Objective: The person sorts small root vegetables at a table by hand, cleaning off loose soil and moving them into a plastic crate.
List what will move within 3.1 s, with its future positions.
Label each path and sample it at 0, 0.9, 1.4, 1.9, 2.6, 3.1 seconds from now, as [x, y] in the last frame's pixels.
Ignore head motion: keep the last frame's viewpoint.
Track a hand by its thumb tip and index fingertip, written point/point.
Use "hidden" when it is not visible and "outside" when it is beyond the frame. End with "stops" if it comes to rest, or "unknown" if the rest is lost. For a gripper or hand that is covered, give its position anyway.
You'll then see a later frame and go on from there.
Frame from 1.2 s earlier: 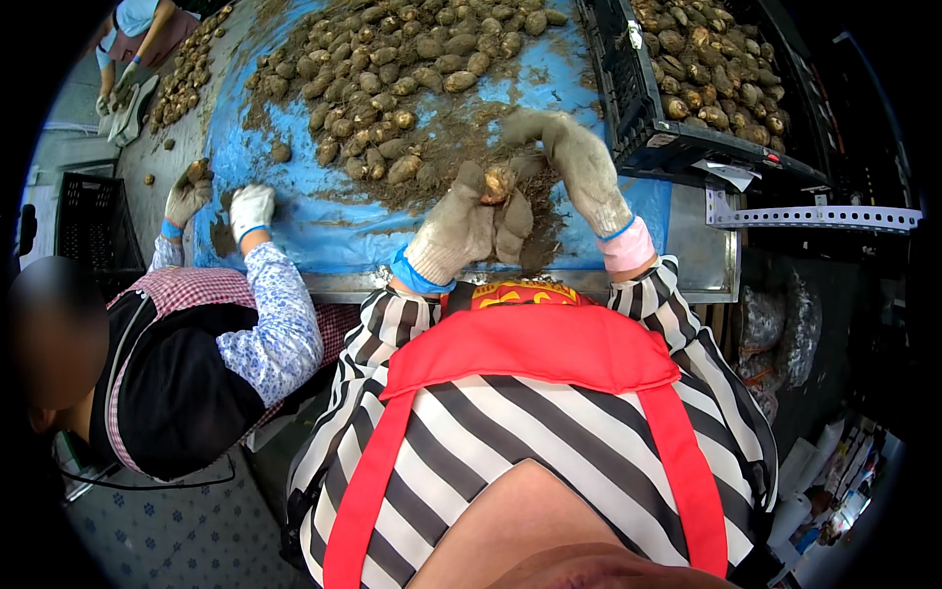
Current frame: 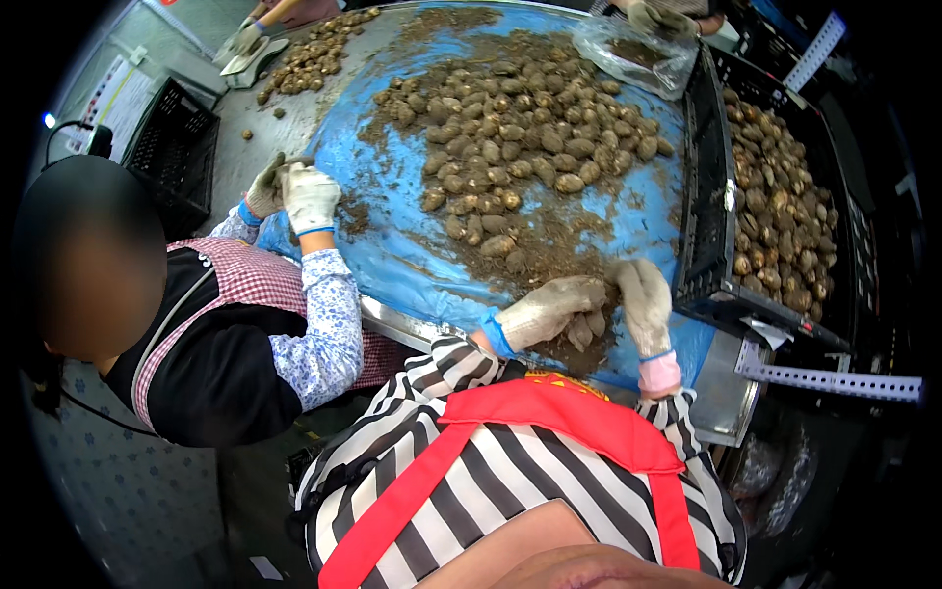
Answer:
small brown taro root: hidden [565, 253] [586, 264] [583, 270] [586, 269] hidden
left hand: [598, 298]/[603, 298] [556, 256]/[590, 231] [590, 282]/[607, 268] [593, 295]/[598, 231] [590, 284]/[595, 226] [379, 78]/[389, 68]
right hand: [624, 268]/[616, 273] [637, 262]/[629, 234] [612, 236]/[600, 229] [602, 265]/[596, 265] [611, 255]/[610, 262] [623, 303]/[617, 319]

